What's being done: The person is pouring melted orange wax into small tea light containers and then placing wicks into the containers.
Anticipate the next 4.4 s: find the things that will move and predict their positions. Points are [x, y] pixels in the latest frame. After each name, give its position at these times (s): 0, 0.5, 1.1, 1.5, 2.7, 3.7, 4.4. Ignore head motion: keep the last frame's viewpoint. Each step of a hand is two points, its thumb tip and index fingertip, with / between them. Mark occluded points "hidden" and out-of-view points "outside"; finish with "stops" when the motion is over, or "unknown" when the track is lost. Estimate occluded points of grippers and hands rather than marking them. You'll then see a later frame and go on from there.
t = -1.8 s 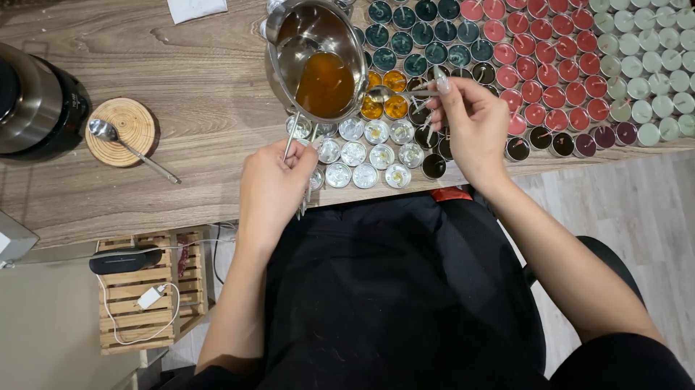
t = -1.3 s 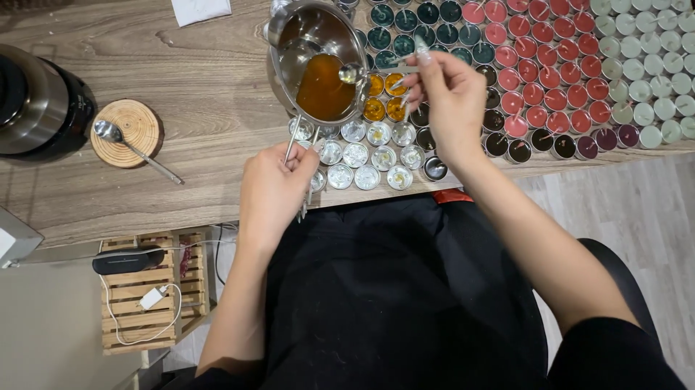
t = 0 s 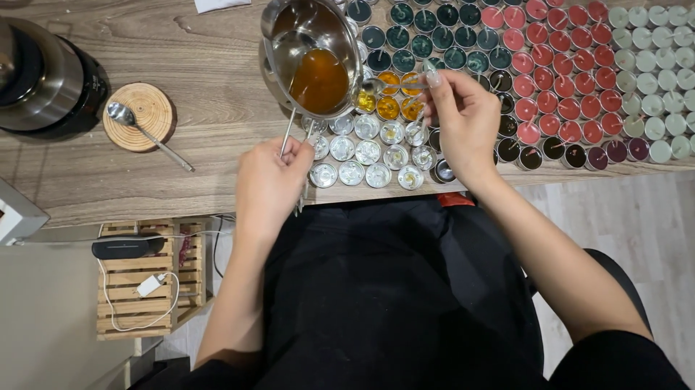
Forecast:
long metal spoon: [408, 87] [372, 72] [404, 82] [411, 91] [403, 82] [378, 75] [406, 88]
right hand: [435, 76]/[423, 80] [402, 54]/[386, 63] [445, 63]/[426, 74] [436, 78]/[423, 85] [445, 64]/[424, 73] [408, 58]/[391, 67] [446, 68]/[426, 78]

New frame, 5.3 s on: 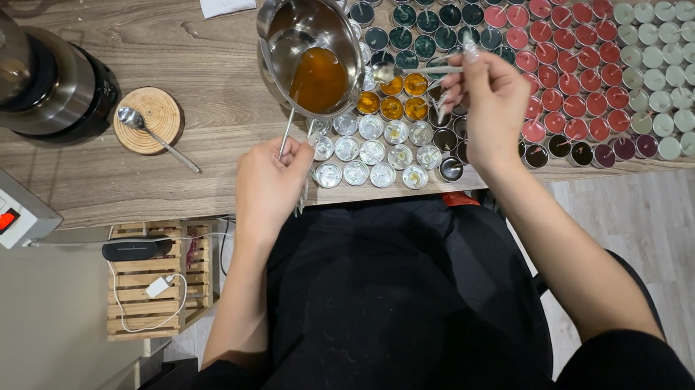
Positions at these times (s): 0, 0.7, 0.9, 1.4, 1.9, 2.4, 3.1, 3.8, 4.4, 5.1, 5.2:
steel wax melting pot: [312, 56] [384, 72] [391, 78] [388, 81] [375, 76] [380, 78] [384, 80] [378, 79] [385, 83] [380, 80] [378, 78]
long metal spoon: [424, 70] [460, 90] [463, 96] [442, 105] [471, 120] [480, 122] [436, 104] [475, 126] [451, 100] [458, 109] [466, 115]
left hand: [307, 146]/[306, 165] [359, 163]/[349, 182] [365, 167]/[354, 184] [362, 168]/[352, 184] [355, 162]/[346, 182] [359, 164]/[349, 183] [362, 166]/[352, 183] [358, 164]/[348, 183] [363, 168]/[352, 186] [358, 166]/[348, 182] [357, 165]/[346, 182]
right hand: [473, 54]/[452, 62] [514, 78]/[490, 83] [509, 87]/[488, 89] [489, 97]/[469, 100] [521, 111]/[500, 116] [528, 116]/[509, 119] [480, 93]/[461, 99] [518, 117]/[499, 122] [491, 91]/[472, 94] [512, 98]/[491, 103] [517, 103]/[497, 108]

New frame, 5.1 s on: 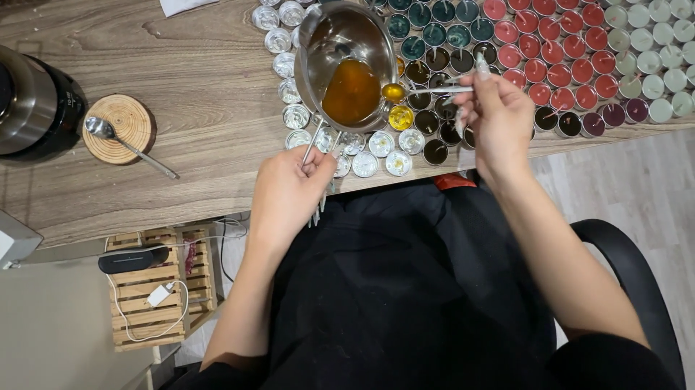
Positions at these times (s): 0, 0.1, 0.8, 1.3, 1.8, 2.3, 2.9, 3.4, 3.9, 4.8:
long metal spoon: [433, 90] [441, 95] [442, 80] [408, 85] [443, 97] [451, 107] [404, 88] [435, 93] [446, 105] [404, 85]
right hand: [485, 73]/[465, 80] [491, 78]/[472, 85] [495, 69]/[474, 73] [448, 67]/[429, 77] [494, 80]/[473, 89] [485, 104]/[472, 106] [441, 74]/[423, 79] [482, 78]/[463, 85] [475, 103]/[464, 104] [448, 69]/[430, 79]

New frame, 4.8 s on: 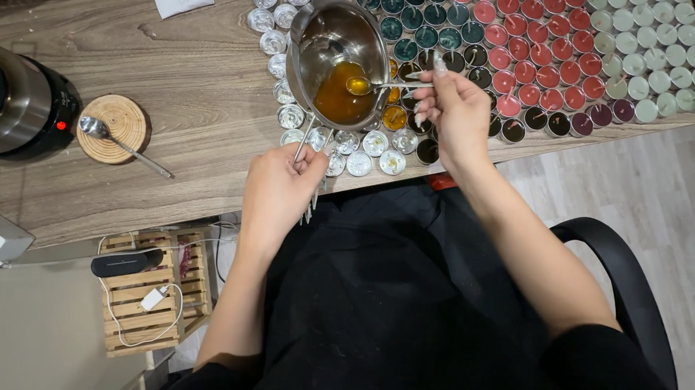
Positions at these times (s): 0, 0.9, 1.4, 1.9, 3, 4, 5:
steel wax melting pot: [338, 64] [331, 64] [323, 63] [315, 64] stops
long metal spoon: [399, 85] [439, 104] [385, 71] [389, 86] [382, 79] [417, 105] [391, 91]
left hand: [324, 156]/[317, 172] [322, 151]/[314, 172] [309, 155]/[304, 173] stops
right hand: [442, 69]/[424, 78] [469, 103]/[457, 102] [412, 58]/[397, 64] [433, 71]/[415, 78] [409, 68]/[395, 72] [449, 98]/[436, 101] [435, 78]/[417, 83]

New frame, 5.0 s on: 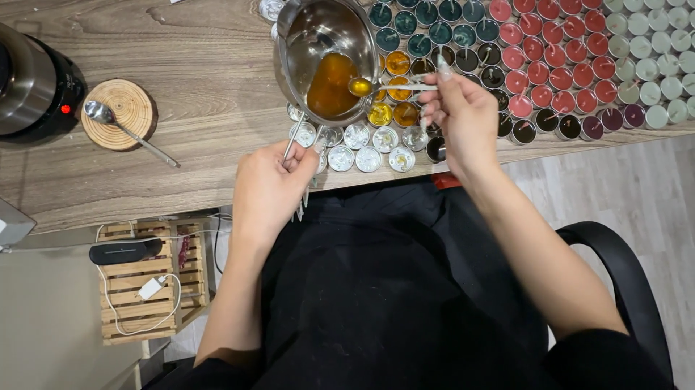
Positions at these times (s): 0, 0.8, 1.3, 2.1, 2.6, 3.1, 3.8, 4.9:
steel wax melting pot: [328, 61] [325, 61] [331, 62] [326, 62] [328, 63] [329, 64] [322, 62] [376, 69]
long metal spoon: [401, 87] [422, 80] [385, 79] [430, 106] [406, 75] [386, 79] [424, 105] [419, 89]
left hand: [316, 151]/[308, 170] [315, 151]/[307, 169] [316, 154]/[309, 169] [316, 150]/[308, 170] [316, 152]/[309, 172] [312, 154]/[304, 172] [311, 150]/[302, 167] [348, 159]/[335, 172]
right hand: [447, 74]/[428, 79] [465, 73]/[446, 73] [423, 65]/[406, 70] [464, 99]/[448, 100] [445, 69]/[428, 67] [430, 65]/[412, 71] [463, 96]/[447, 98] [466, 77]/[447, 83]

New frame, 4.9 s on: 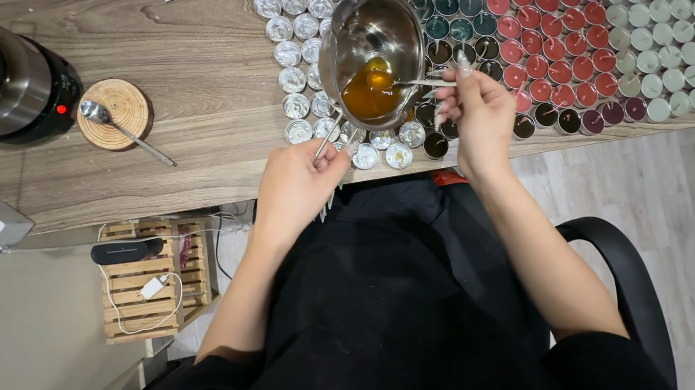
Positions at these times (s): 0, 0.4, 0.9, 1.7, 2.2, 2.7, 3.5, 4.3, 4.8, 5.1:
long metal spoon: [417, 82] [444, 96] [465, 124] [429, 79] [434, 94] [464, 122] [439, 85] [461, 118] [473, 115] [439, 85]
right hand: [465, 70]/[445, 76] [500, 87]/[479, 91] [513, 122]/[494, 123] [471, 70]/[450, 73] [484, 83]/[465, 87] [517, 113]/[494, 118] [474, 80]/[454, 79] [515, 113]/[494, 115] [522, 112]/[501, 115] [478, 83]/[460, 82]

